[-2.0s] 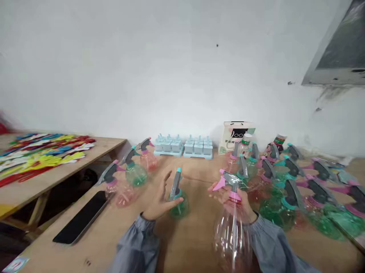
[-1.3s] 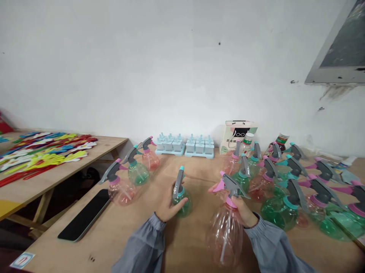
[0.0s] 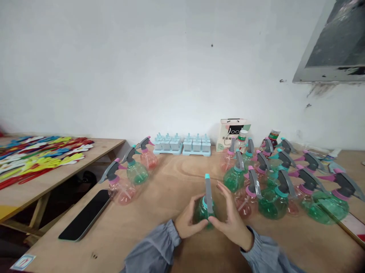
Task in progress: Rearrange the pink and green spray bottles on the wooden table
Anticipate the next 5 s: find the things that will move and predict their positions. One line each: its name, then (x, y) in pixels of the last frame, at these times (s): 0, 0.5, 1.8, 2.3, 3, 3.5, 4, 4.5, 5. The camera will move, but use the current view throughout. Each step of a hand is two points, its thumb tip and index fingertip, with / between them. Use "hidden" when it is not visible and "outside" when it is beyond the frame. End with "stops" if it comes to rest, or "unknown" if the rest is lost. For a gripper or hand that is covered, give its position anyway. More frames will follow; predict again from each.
green spray bottle: (206, 208) (213, 214) (223, 224) (221, 222) (201, 203) (206, 159) (209, 157) stops
pink spray bottle: (120, 187) (120, 187) hidden (170, 193) (172, 196) (172, 196) (178, 200) (187, 207) (197, 193)
left hand: (205, 222)/(204, 196) (135, 183)/(110, 180) unknown
right hand: (210, 216)/(217, 187) (216, 190)/(209, 184) (226, 203)/(211, 197) (226, 203)/(209, 200) (197, 209)/(209, 187) (200, 166)/(213, 162) (199, 187)/(210, 175) (208, 232)/(200, 213) (209, 236)/(200, 216)

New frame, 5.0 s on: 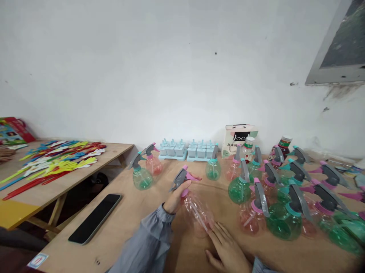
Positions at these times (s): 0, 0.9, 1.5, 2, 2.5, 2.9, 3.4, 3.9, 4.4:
pink spray bottle: (196, 207) (200, 194) (216, 185) stops
green spray bottle: (141, 174) (141, 174) (141, 174) (141, 174) (154, 210) (182, 222) (192, 223) (193, 217) (203, 206)
left hand: (193, 178)/(192, 183) (203, 174)/(203, 175) (228, 177)/(220, 163) (141, 164)/(118, 164) (163, 181)/(161, 178) (182, 177)/(188, 181) (191, 189)/(196, 191) (188, 183)/(190, 188) (202, 185)/(206, 182)
right hand: (212, 251)/(203, 228) (211, 256)/(200, 237) (210, 259)/(200, 238) (211, 255)/(200, 238) (210, 255)/(200, 236) (210, 257)/(199, 237) (210, 257)/(198, 235) (209, 257)/(198, 235) (208, 264)/(198, 249)

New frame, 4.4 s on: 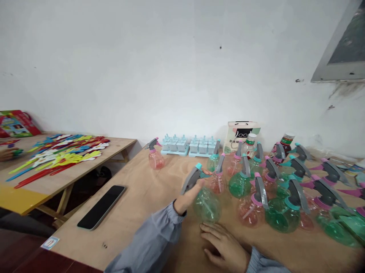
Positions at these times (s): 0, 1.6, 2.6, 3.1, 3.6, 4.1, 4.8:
green spray bottle: (204, 199) (218, 204) stops
pink spray bottle: (155, 156) (166, 172) (176, 197) (180, 196) (178, 196) (161, 184) (154, 155)
left hand: (204, 178)/(208, 176) (167, 168)/(168, 158) (167, 167)/(174, 171) (174, 172)/(176, 175) (170, 168)/(177, 172) (169, 173)/(167, 166) (161, 157)/(150, 153)

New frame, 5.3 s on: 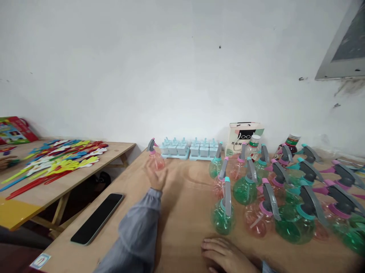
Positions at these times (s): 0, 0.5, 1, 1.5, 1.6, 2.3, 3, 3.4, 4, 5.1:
pink spray bottle: (220, 183) (220, 183) (220, 183) (220, 183) (220, 183) (220, 183) (220, 183) (220, 183) (220, 183) (203, 193)
green spray bottle: (223, 212) (228, 218) (219, 220) (208, 223) (204, 224) (201, 217) (165, 189) (142, 173) (142, 170) (142, 170)
left hand: (168, 166)/(155, 158) (234, 227)/(226, 189) unknown
right hand: (209, 270)/(200, 258) outside/(189, 252) (201, 264)/(191, 253) outside/(191, 255) outside/(189, 251) outside/(190, 254) outside/(191, 254) outside/(192, 253) (200, 264)/(193, 253) (201, 265)/(193, 254)

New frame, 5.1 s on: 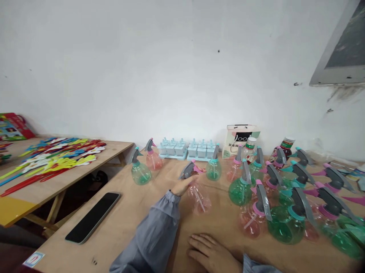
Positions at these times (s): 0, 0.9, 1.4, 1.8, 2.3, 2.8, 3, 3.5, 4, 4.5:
green spray bottle: (214, 166) (214, 166) (214, 166) (214, 166) (214, 166) (214, 166) (214, 166) (210, 173) (193, 199) (192, 207)
pink spray bottle: (198, 193) (198, 199) (197, 196) (159, 193) (120, 190) (124, 187) stops
left hand: (202, 174)/(202, 168) (204, 173)/(204, 170) (201, 170)/(200, 176) unknown
right hand: (195, 264)/(187, 253) (195, 263)/(186, 253) outside/(186, 253) outside/(185, 253) outside/(186, 254) outside/(184, 253) outside/(186, 253) (192, 263)/(186, 252) (194, 263)/(189, 253) (198, 265)/(191, 251)

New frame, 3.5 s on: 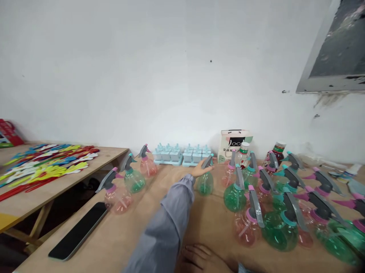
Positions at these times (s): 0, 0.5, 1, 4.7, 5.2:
pink spray bottle: (249, 222) (249, 222) (249, 222) (184, 215) (185, 222)
green spray bottle: (205, 179) (185, 208) (184, 216) (81, 226) (81, 226)
left hand: (215, 168)/(217, 160) (183, 176)/(189, 176) (190, 181)/(194, 186) (181, 180)/(186, 184) (186, 181)/(190, 190)
right hand: outside/(180, 265) outside/(182, 266) outside/(184, 264) (229, 225)/(223, 215) (233, 208)/(249, 194)

